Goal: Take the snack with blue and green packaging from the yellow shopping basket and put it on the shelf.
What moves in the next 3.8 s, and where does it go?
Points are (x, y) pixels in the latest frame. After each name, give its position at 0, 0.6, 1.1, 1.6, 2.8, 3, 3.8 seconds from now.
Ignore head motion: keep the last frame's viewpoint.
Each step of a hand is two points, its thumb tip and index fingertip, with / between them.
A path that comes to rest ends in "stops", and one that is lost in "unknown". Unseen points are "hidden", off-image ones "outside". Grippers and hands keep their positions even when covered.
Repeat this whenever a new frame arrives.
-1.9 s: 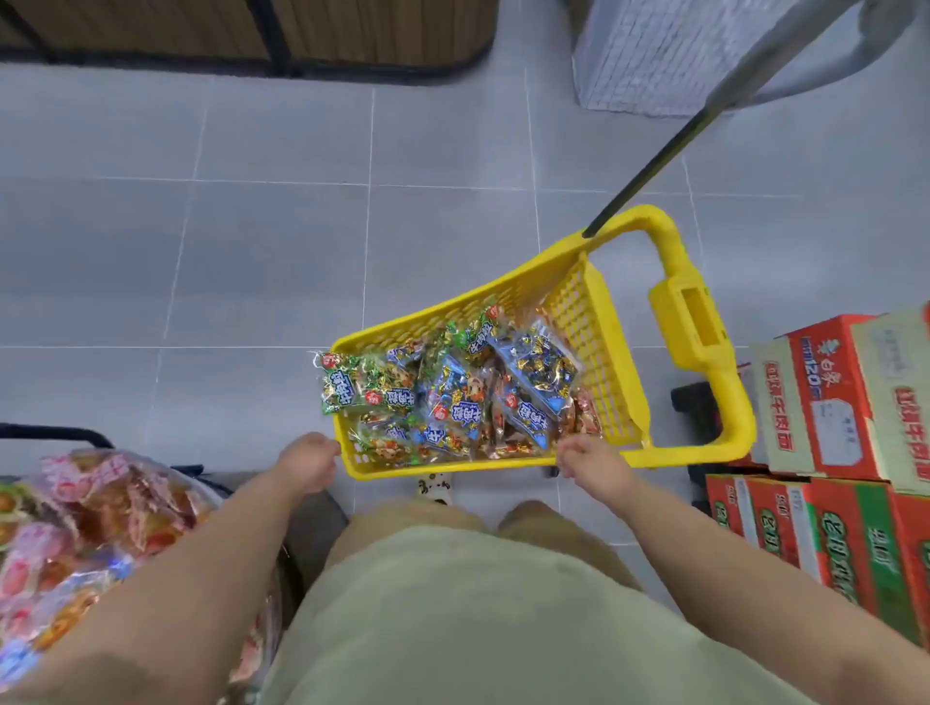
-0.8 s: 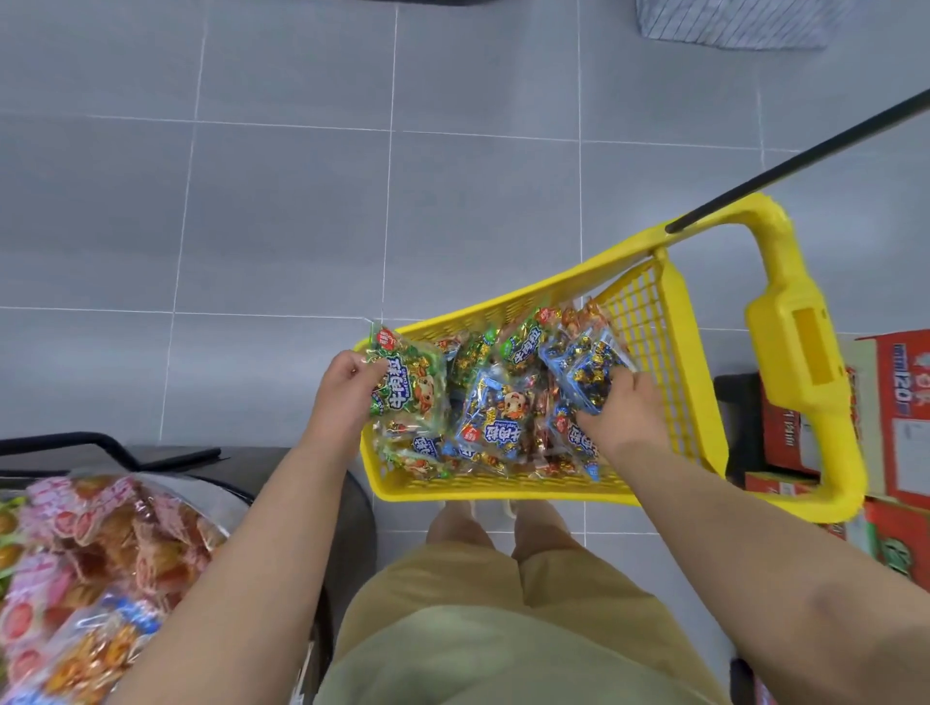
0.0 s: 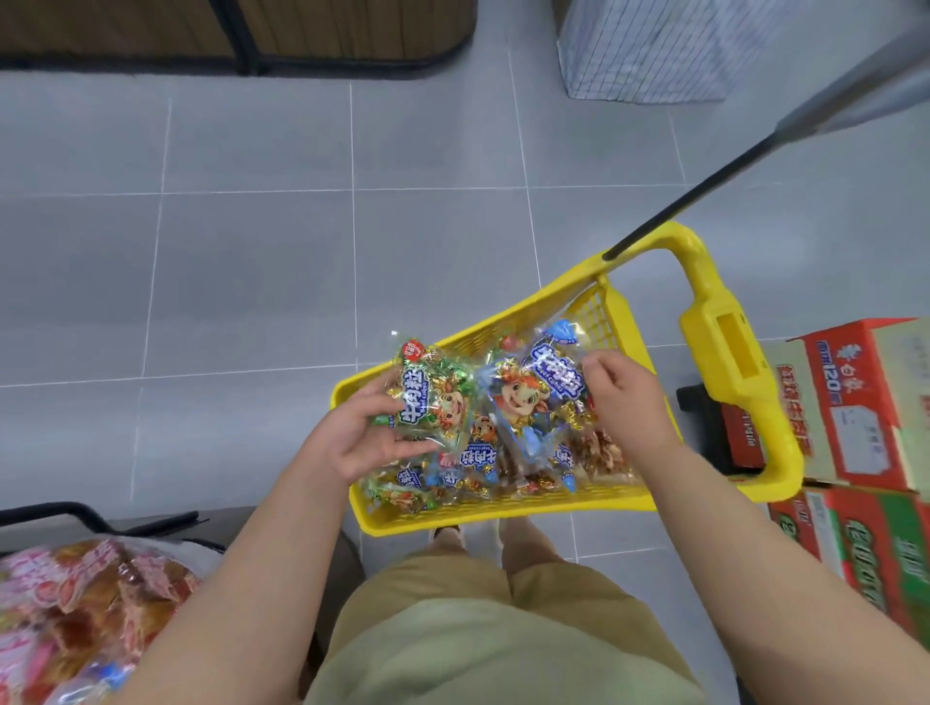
green snack packet: (432, 397) (341, 474) (336, 466) (323, 473) outside outside hidden
blue snack packet: (535, 384) (392, 475) (390, 481) (377, 484) outside outside hidden
green snack packet: (490, 368) (490, 368) (490, 368) (459, 378) outside outside hidden
left hand: (410, 407)/(419, 371) (335, 427)/(368, 439) (384, 480)/(363, 457) (375, 484)/(352, 463) outside outside unknown
right hand: (585, 362)/(581, 384) (379, 456)/(396, 439) (476, 383)/(485, 364) (471, 380)/(468, 363) outside outside unknown

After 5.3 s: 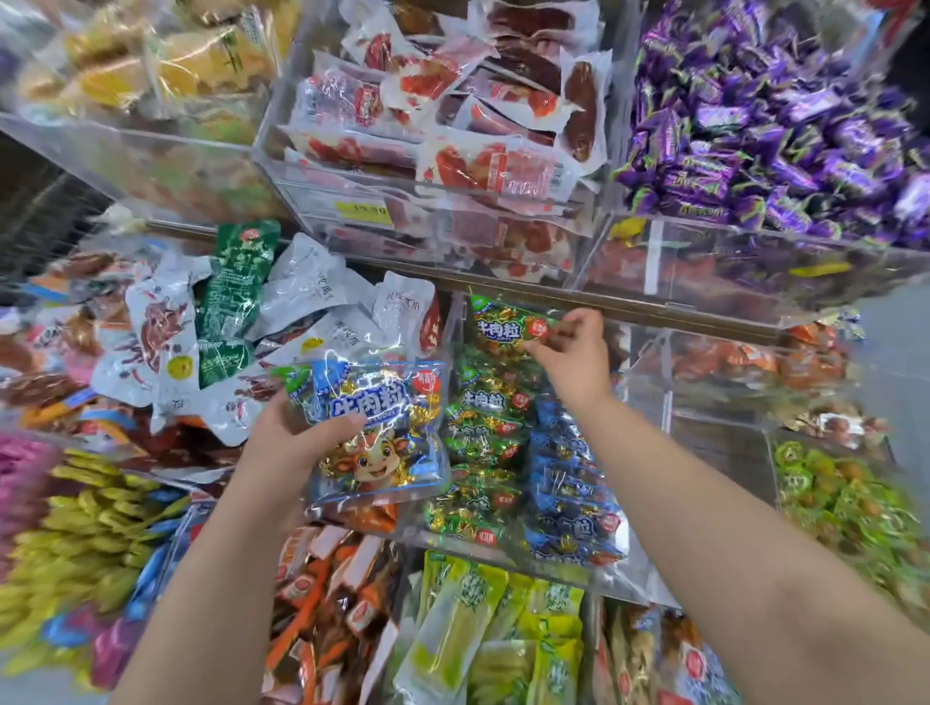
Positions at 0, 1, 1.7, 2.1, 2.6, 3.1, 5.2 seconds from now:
green snack packet: (296, 387) (403, 426) (412, 431) (412, 438) (437, 429) (506, 352) hidden
blue snack packet: (378, 429) (496, 419) (586, 353) (598, 355) stops
left hand: (368, 417)/(324, 378) (439, 394)/(400, 372) (413, 398)/(364, 376) (419, 415)/(393, 412) (417, 390)/(389, 368) (442, 413)/(383, 338) outside
right hand: (521, 342)/(559, 323) (519, 428)/(542, 404) (595, 376)/(655, 358) (560, 373)/(585, 323) (484, 398)/(484, 379) (499, 359)/(550, 337) outside

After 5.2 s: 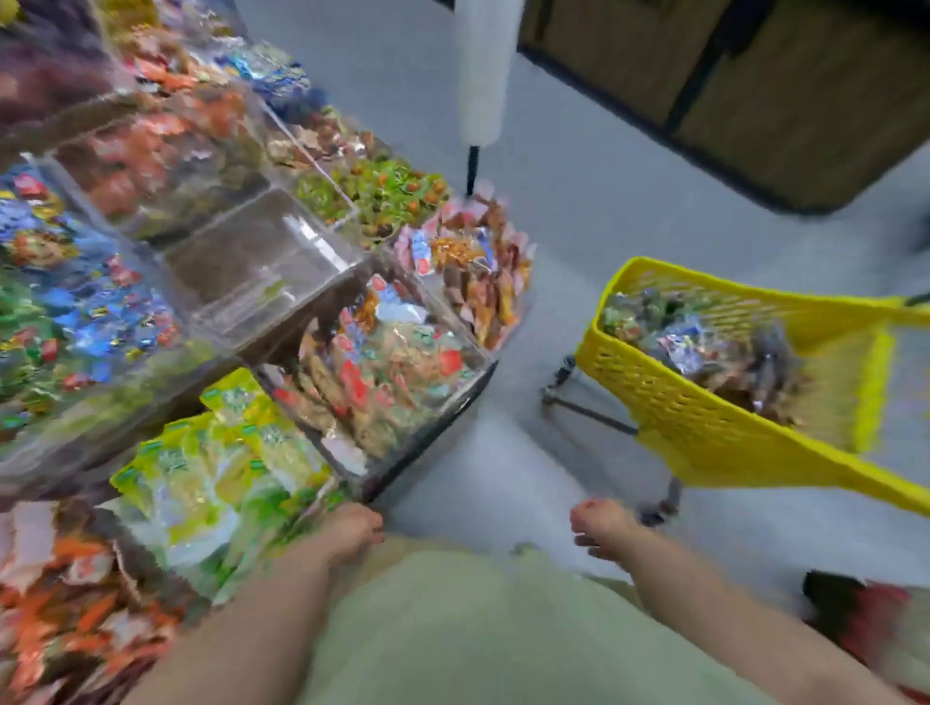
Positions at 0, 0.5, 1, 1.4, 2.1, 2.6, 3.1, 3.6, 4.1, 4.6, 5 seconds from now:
blue snack packet: (683, 346) (683, 346) (683, 346) (683, 346) (694, 343) (678, 304) (626, 315) (640, 309) (645, 304) (613, 323) hidden
blue snack packet: hidden hidden hidden hidden hidden hidden (705, 339) (737, 316) (663, 292) (625, 306) (603, 284)
green snack packet: hidden hidden hidden (709, 298) (709, 298) (709, 298) (709, 298) (709, 298) (709, 298) (687, 320) (692, 308)
left hand: (378, 522)/(375, 538) (527, 477)/(530, 491) (587, 339)/(587, 341) (634, 290)/(634, 298) (642, 301)/(642, 310) (687, 296)/(668, 308) (636, 307)/(630, 307) (647, 303)/(648, 300) (666, 291)/(666, 288) (631, 301)/(618, 299) (627, 269)/(583, 277)
right hand: (571, 517)/(571, 516) (716, 609)/(721, 606) (721, 467)/(724, 460) (733, 341)/(727, 339) (697, 347)/(704, 350) (704, 287)/(704, 299) (684, 340)/(720, 334) (741, 323)/(754, 323) (676, 284)/(677, 305) (697, 316)/(716, 327) (711, 294)/(728, 318)

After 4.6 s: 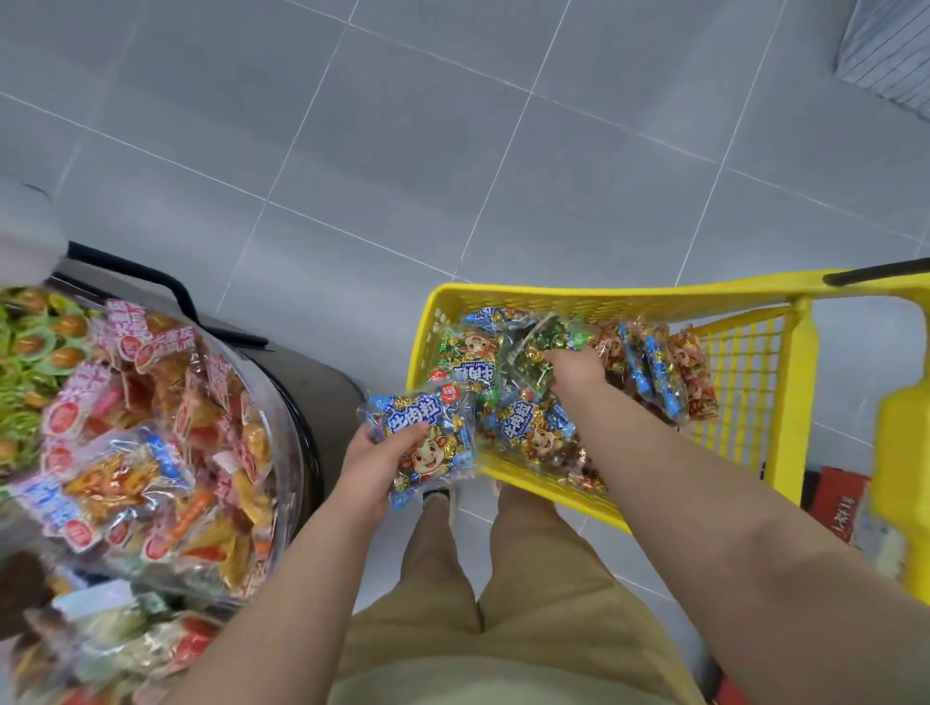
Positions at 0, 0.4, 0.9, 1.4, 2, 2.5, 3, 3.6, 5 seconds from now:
blue snack packet: (411, 472) hidden hidden hidden hidden hidden hidden hidden outside
blue snack packet: (421, 435) (350, 466) outside outside outside outside outside outside outside
green snack packet: (541, 356) (513, 412) (374, 573) outside outside outside outside outside outside
left hand: (427, 427)/(412, 420) (372, 444)/(341, 422) outside/(172, 685) outside outside outside outside outside outside
right hand: (546, 358)/(583, 347) (524, 414)/(574, 395) (364, 582)/(403, 531) outside outside outside outside outside outside

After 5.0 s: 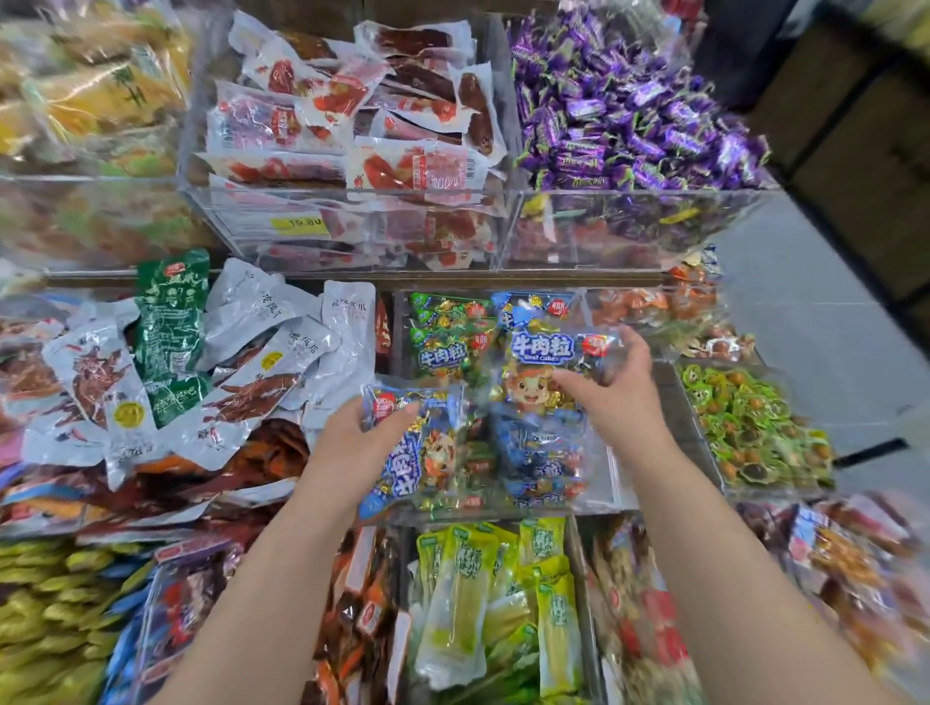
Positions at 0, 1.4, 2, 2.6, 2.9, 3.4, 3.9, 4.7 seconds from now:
blue snack packet: (413, 448) (444, 437) (539, 360) (515, 345) stops
blue snack packet: (551, 371) (528, 333) (521, 310) stops
left hand: (418, 403)/(413, 412) (430, 419)/(438, 399) (480, 385)/(478, 299) (460, 365)/(470, 294) (461, 372)/(464, 298) (479, 382)/(461, 295) (461, 366)/(467, 298) outside
right hand: (552, 367)/(608, 323) (506, 342)/(502, 316) (543, 354)/(563, 302) (540, 367)/(537, 298) (496, 377)/(513, 307) (493, 369)/(529, 293) (512, 380)/(524, 310) outside

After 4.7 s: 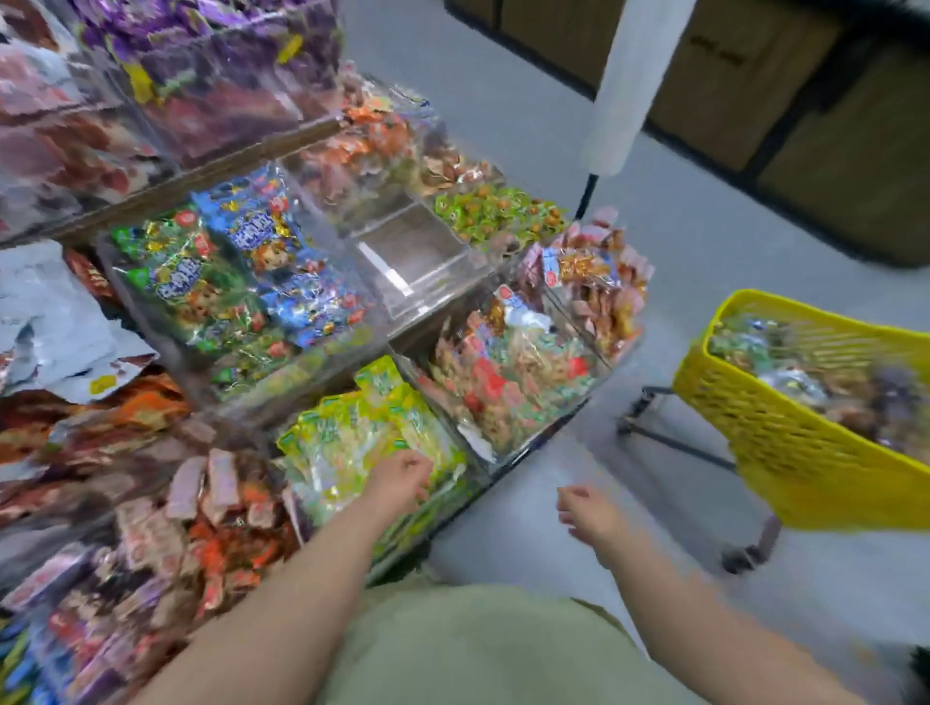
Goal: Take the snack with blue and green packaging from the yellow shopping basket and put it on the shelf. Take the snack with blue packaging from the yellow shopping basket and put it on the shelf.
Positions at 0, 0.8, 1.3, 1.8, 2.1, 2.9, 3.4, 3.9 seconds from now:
blue snack packet: hidden hidden (853, 445) (853, 445) (855, 446) (860, 382) (781, 372) (758, 370)
blue snack packet: hidden (881, 394) (881, 394) (881, 394) (881, 394) (881, 394) (881, 394) outside
left hand: (420, 464)/(425, 472) (653, 534)/(661, 546) (731, 375)/(731, 377) (717, 361)/(727, 359) (759, 348)/(760, 353) (839, 333)/(829, 338) (831, 333)/(820, 333) (829, 330)/(778, 338)
right hand: (558, 497)/(558, 499) outside (929, 529)/(909, 529) (916, 424)/(912, 433) (888, 425)/(903, 441) outside/(926, 363) (899, 362)/(919, 369) outside

